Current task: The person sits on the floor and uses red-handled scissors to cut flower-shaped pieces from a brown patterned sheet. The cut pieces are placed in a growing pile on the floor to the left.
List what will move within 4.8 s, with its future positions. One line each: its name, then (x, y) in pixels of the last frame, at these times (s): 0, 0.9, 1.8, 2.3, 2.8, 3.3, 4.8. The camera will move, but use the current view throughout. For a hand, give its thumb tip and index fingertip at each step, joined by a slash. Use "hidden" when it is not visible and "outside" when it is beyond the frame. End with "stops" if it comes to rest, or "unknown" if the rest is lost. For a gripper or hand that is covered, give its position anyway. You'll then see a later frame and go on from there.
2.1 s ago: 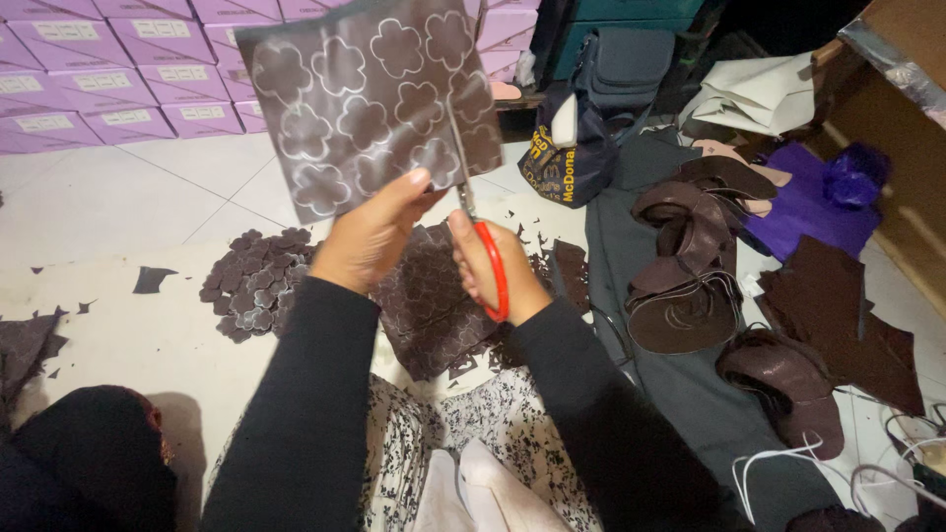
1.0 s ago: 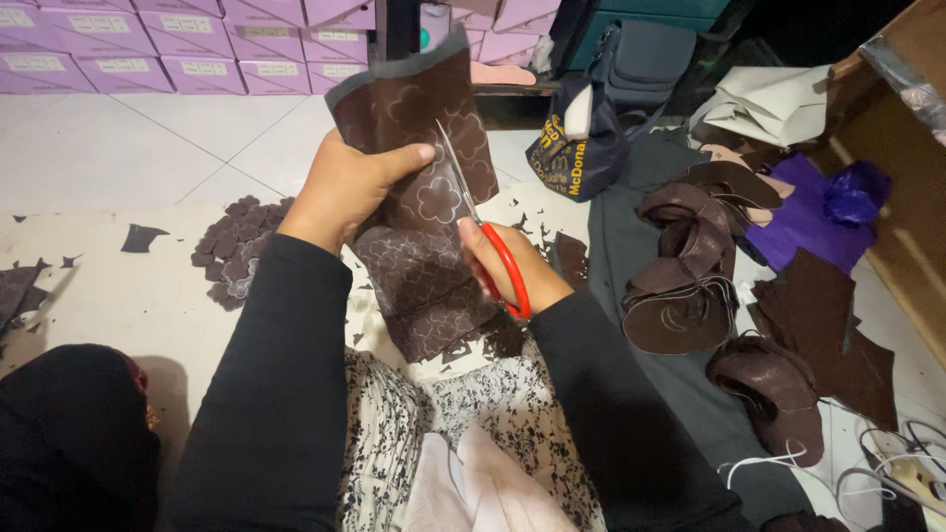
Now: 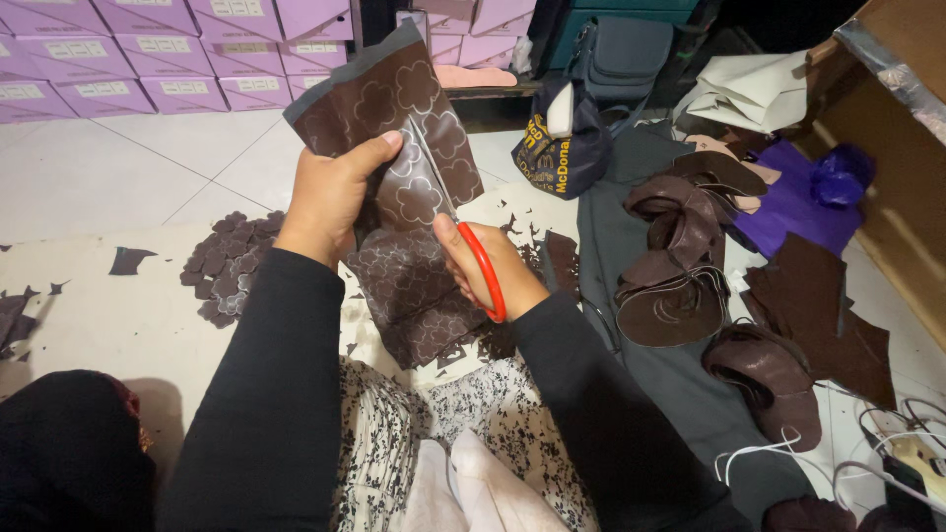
red-handled scissors: (458, 225) (461, 222) (461, 220) (461, 221) (463, 220) (467, 216) (477, 205)
brown flower-patterned sheet: (393, 130) (404, 141) (406, 139) (407, 147) (404, 155) (418, 156) (421, 210)
left hand: (392, 141)/(387, 122) (402, 143)/(397, 127) (404, 143)/(396, 119) (400, 155)/(403, 148) (399, 142)/(397, 126) (420, 144)/(414, 133) (441, 182)/(438, 160)
right hand: (443, 218)/(458, 264) (447, 218)/(461, 261) (446, 215)/(460, 260) (439, 221)/(463, 260) (446, 216)/(458, 259) (451, 207)/(462, 252) (463, 182)/(463, 235)

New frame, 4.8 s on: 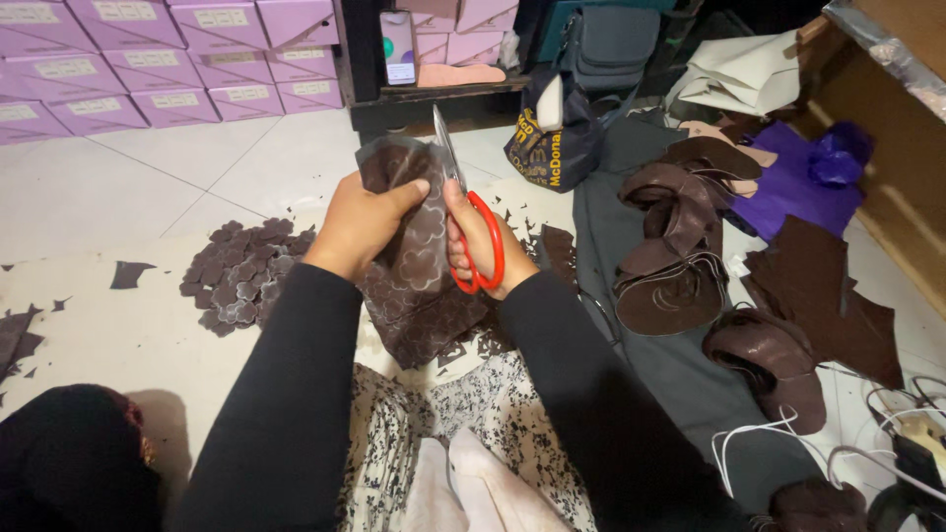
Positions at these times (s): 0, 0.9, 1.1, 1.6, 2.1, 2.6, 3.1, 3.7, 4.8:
red-handled scissors: (467, 202) (515, 188) (531, 178) (554, 170) (534, 173) (448, 220) (453, 216) (460, 211) (464, 215)
brown flower-patterned sheet: (411, 210) (439, 171) (434, 232) (450, 158) (416, 123) (316, 111) (314, 110) (337, 107) (341, 137)
left hand: (429, 181)/(426, 159) (416, 194)/(422, 183) (413, 231)/(423, 227) (393, 156)/(427, 151) (437, 158)/(453, 158) (389, 129)/(400, 121) (392, 129)/(410, 122) (410, 137)/(426, 136) (315, 136)/(355, 128)
right hand: (452, 180)/(455, 233) (466, 195)/(473, 183) (477, 185)/(484, 181) (499, 162)/(510, 158) (495, 164)/(490, 186) (424, 228)/(427, 248) (434, 211)/(450, 253) (445, 206)/(455, 251) (445, 221)/(463, 245)

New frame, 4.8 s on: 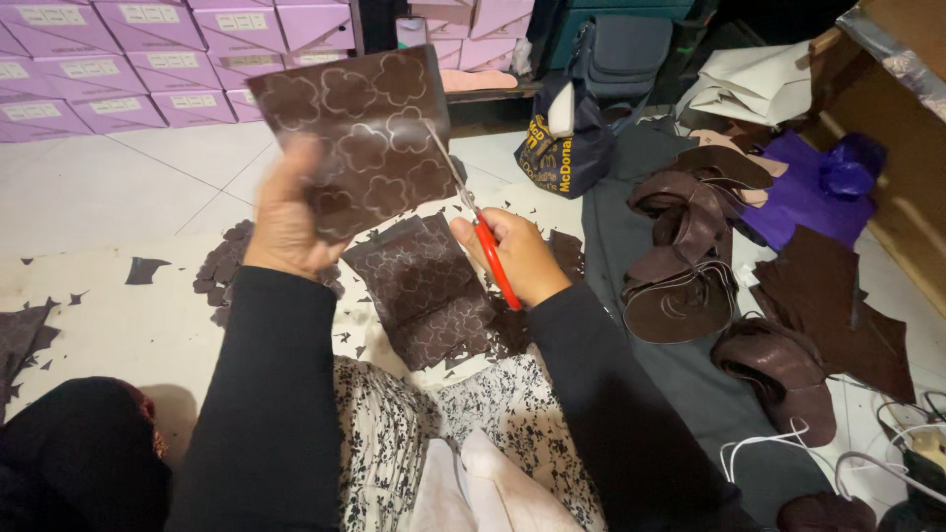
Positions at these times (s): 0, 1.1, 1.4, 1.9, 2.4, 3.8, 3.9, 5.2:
red-handled scissors: (476, 219) (466, 227) (462, 231) (460, 233) (456, 232) (455, 238) (456, 238) (463, 227)
left hand: (335, 137)/(373, 130) (413, 168)/(404, 164) (405, 161)/(398, 154) (401, 168)/(396, 165) (377, 133)/(377, 129) (389, 131)/(392, 130) (395, 148)/(394, 145) (421, 165)/(412, 148)
right hand: (457, 224)/(474, 248) (450, 230)/(470, 268) (447, 239)/(470, 273) (443, 235)/(468, 272) (442, 234)/(460, 273) (451, 231)/(453, 280) (453, 230)/(454, 280) (449, 224)/(455, 266)

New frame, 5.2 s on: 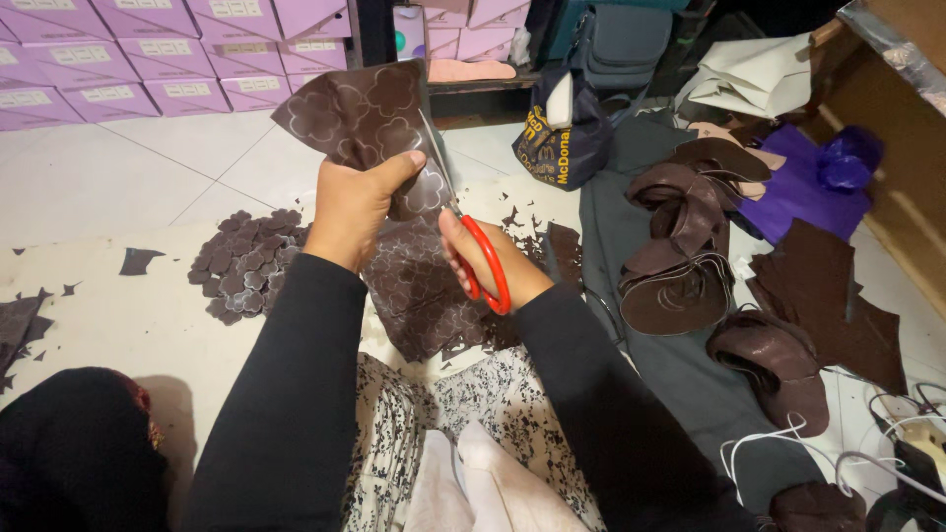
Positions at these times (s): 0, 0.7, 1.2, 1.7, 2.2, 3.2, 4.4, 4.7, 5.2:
red-handled scissors: (461, 217) (461, 213) (457, 214) (465, 207) (472, 206) (495, 193) (586, 169) (497, 209) (447, 232)
brown flower-patterned sheet: (372, 130) (385, 137) (378, 141) (393, 146) (403, 150) (417, 169) (464, 154) (402, 107) (361, 89)
left hand: (419, 154)/(409, 138) (428, 161)/(423, 156) (409, 132)/(409, 132) (425, 134)/(422, 132) (437, 143)/(434, 138) (451, 161)/(453, 162) (459, 177)/(468, 176) (414, 124)/(422, 122) (378, 97)/(410, 89)
right hand: (447, 214)/(453, 257) (446, 207)/(455, 251) (440, 208)/(451, 249) (448, 198)/(460, 249) (454, 191)/(465, 240) (482, 174)/(492, 230) (535, 144)/(542, 160) (468, 193)/(463, 215) (423, 223)/(426, 256)

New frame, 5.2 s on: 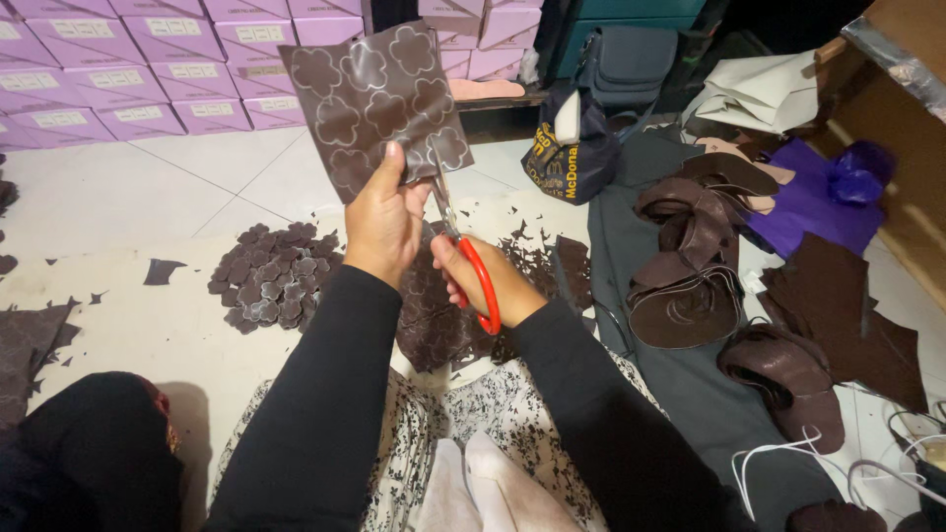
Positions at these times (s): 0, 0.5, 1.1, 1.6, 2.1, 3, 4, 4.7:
red-handled scissors: (457, 244) (463, 238) (461, 233) (467, 229) (474, 235) (469, 232) stops
brown flower-patterned sheet: (377, 108) (388, 106) (382, 102) (388, 114) (384, 109) (380, 108) (409, 132) (402, 149)
left hand: (392, 115)/(422, 108) (406, 124)/(434, 115) (383, 113)/(416, 99) (373, 126)/(392, 119) (431, 162)/(427, 139) (424, 164)/(414, 139) (434, 157)/(427, 140) (409, 147)/(400, 131)
right hand: (434, 234)/(437, 267) (441, 227)/(446, 268) (442, 226)/(454, 272) (444, 230)/(473, 260) (454, 230)/(460, 268) (446, 228)/(476, 270) (453, 220)/(466, 265) (440, 228)/(470, 267)

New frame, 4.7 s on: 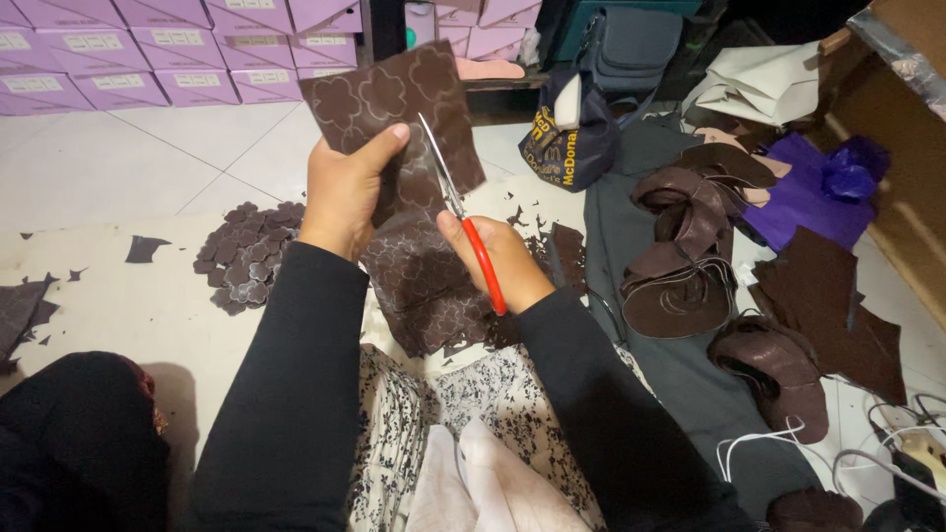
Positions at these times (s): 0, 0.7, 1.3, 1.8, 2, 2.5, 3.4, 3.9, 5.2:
brown flower-patterned sheet: (399, 127) (423, 141) (407, 140) (425, 142) (421, 138) (431, 140) (415, 134) (419, 141) (383, 151)
left hand: (406, 125)/(397, 108) (436, 145)/(425, 129) (417, 119)/(402, 108) (430, 126)/(415, 114) (425, 124)/(410, 113) (439, 125)/(420, 113) (420, 117)/(403, 109) (432, 129)/(416, 116) (364, 119)/(382, 120)
right hand: (436, 211)/(466, 252) (458, 204)/(467, 247) (446, 209)/(458, 253) (456, 204)/(458, 249) (452, 201)/(463, 247) (458, 199)/(467, 244) (451, 203)/(464, 253) (456, 199)/(464, 250) (476, 202)/(446, 255)

